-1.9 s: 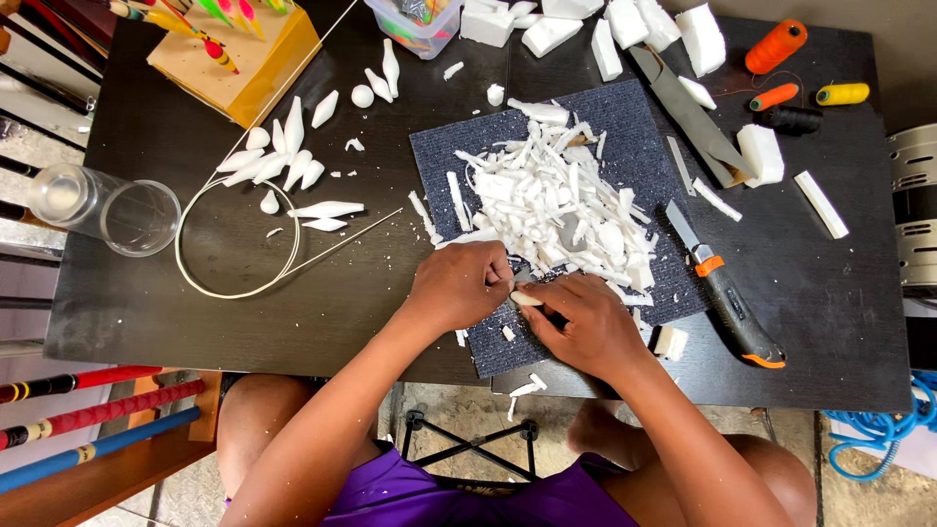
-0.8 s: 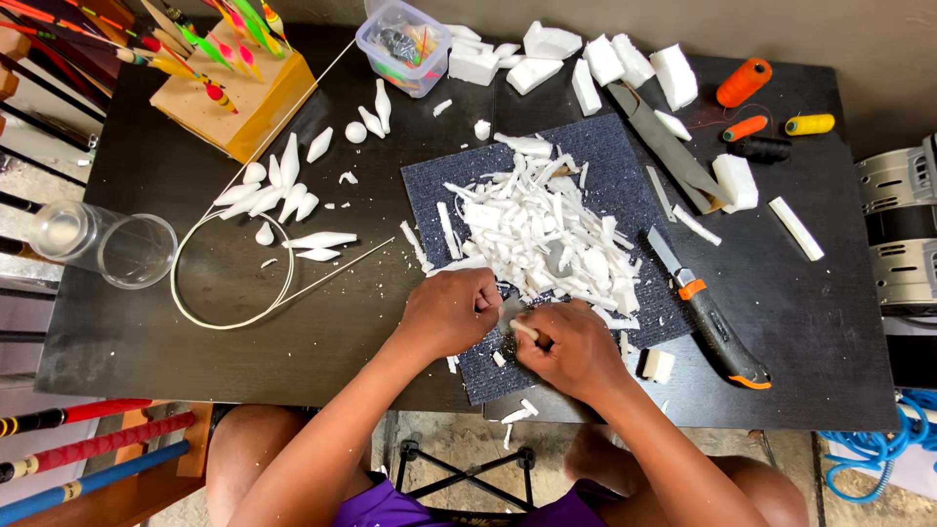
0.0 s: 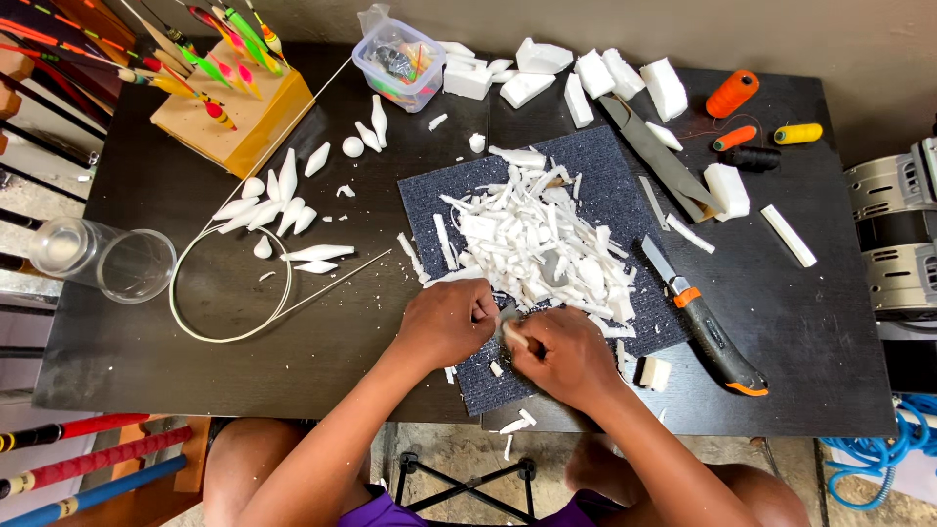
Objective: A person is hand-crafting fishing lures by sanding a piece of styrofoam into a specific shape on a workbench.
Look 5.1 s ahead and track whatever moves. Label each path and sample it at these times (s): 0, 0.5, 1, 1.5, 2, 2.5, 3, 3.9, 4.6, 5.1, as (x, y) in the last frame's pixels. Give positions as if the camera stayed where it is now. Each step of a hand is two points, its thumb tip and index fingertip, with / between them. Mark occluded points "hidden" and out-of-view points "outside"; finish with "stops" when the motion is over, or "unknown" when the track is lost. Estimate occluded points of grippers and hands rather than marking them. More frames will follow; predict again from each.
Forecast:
small white styrofoam lure body: (514, 335) (520, 335) (518, 326) (514, 333) (513, 343) (515, 343) (515, 339) (522, 334) (551, 322) (543, 327)
right hand: (517, 340)/(520, 342) (516, 344)/(527, 346) (521, 335)/(521, 338) (512, 341)/(524, 341) (515, 349)/(513, 342) (518, 348)/(518, 344) (518, 347)/(528, 348) (516, 340)/(527, 342) (564, 319)/(538, 318) (544, 340)/(545, 311)

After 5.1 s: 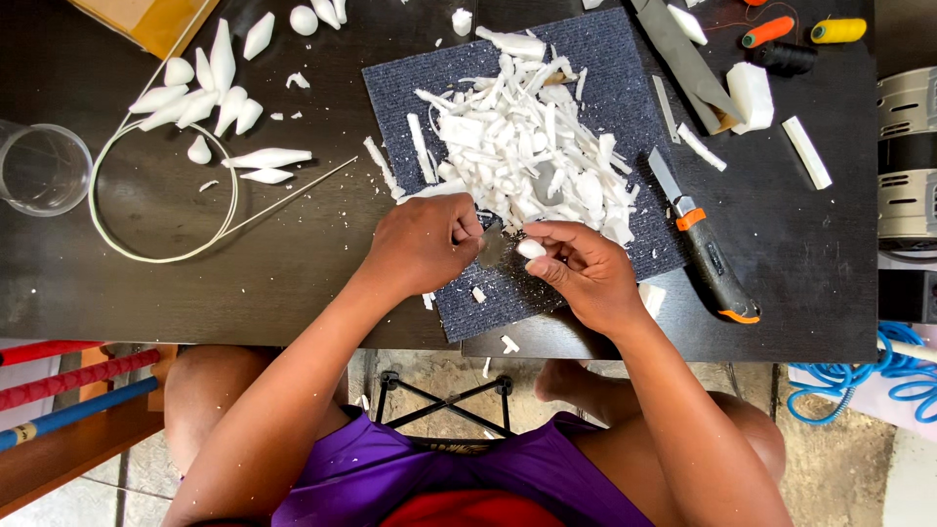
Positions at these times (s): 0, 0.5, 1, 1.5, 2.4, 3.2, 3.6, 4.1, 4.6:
small white styrofoam lure body: (530, 249) (520, 242) (505, 251) (494, 246) (501, 242) (490, 253) (496, 251) stops
right hand: (530, 263)/(534, 231) (516, 254)/(523, 226) (506, 259)/(502, 246) (503, 258)/(500, 250) (508, 253)/(505, 248) (501, 268)/(499, 264) (508, 262)/(504, 259) (506, 256)/(506, 254) (513, 251)/(504, 238)

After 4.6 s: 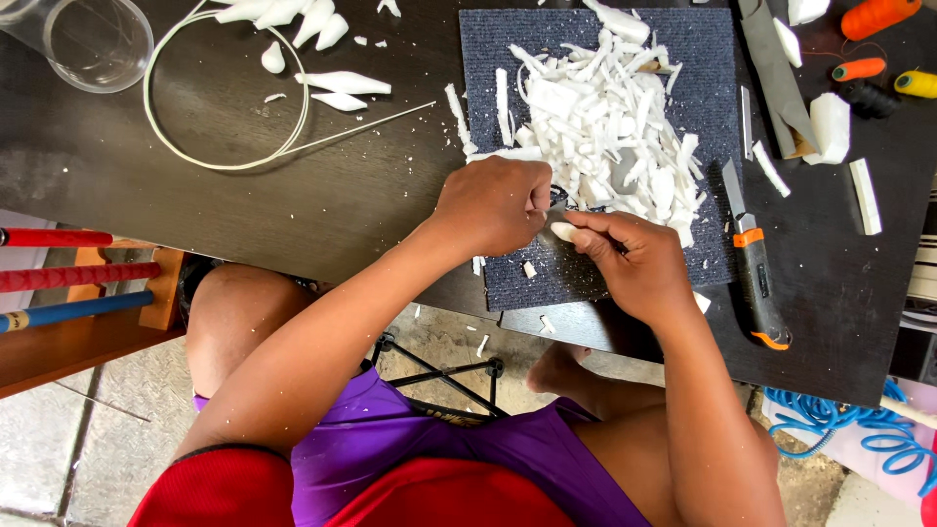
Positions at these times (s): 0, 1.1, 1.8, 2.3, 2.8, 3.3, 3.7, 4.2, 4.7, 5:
small white styrofoam lure body: (565, 231) (564, 227) (555, 236) (555, 236) (560, 224) (557, 227) (560, 225) (557, 229) (572, 237) (620, 234)
right hand: (578, 232)/(571, 217) (566, 232)/(567, 213) (561, 246)/(563, 240) (564, 244)/(563, 241) (568, 230)/(568, 226) (563, 239)/(560, 236) (566, 237)/(567, 234) (559, 244)/(560, 241) (586, 241)/(568, 228) (639, 234)/(606, 220)

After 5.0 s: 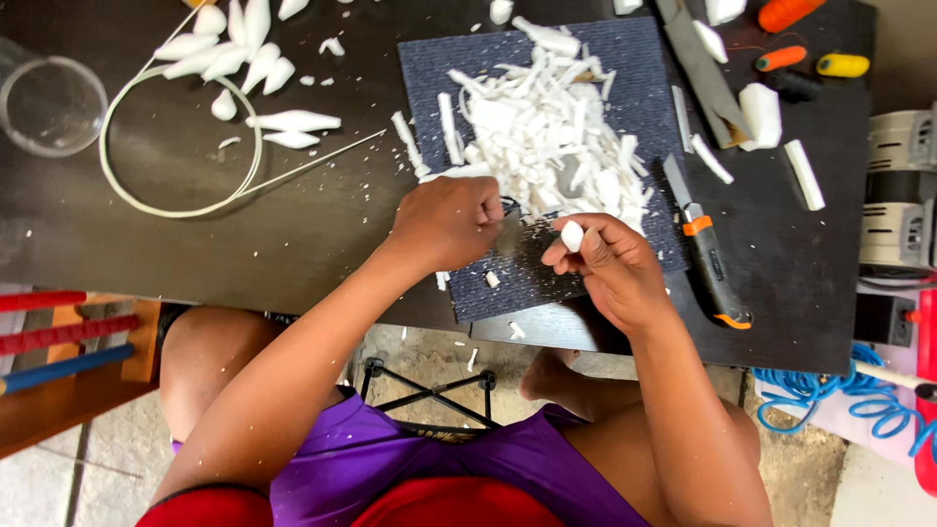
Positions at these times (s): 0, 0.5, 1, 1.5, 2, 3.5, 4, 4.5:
small white styrofoam lure body: (572, 236) (594, 233) (597, 236) (527, 235) (519, 241) (514, 249) (513, 244) (515, 233)
right hand: (588, 233)/(559, 223) (607, 244)/(593, 201) (618, 235)/(585, 210) (538, 237)/(528, 231) (519, 248)/(521, 238) (520, 256)/(528, 253) (527, 258)/(532, 256) (519, 244)/(525, 241)

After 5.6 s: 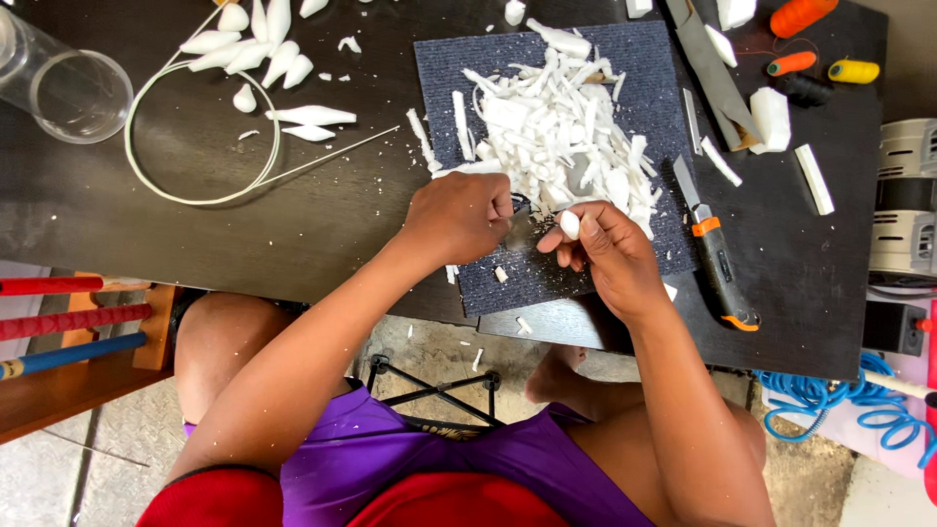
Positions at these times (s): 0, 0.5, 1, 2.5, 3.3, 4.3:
small white styrofoam lure body: (570, 224) (601, 218) (608, 229) (535, 230) (528, 235) (523, 235)
right hand: (587, 220)/(561, 221) (610, 231)/(594, 192) (606, 245)/(608, 214) (534, 241)/(534, 215) (525, 237)/(536, 236) (528, 241)/(533, 243)

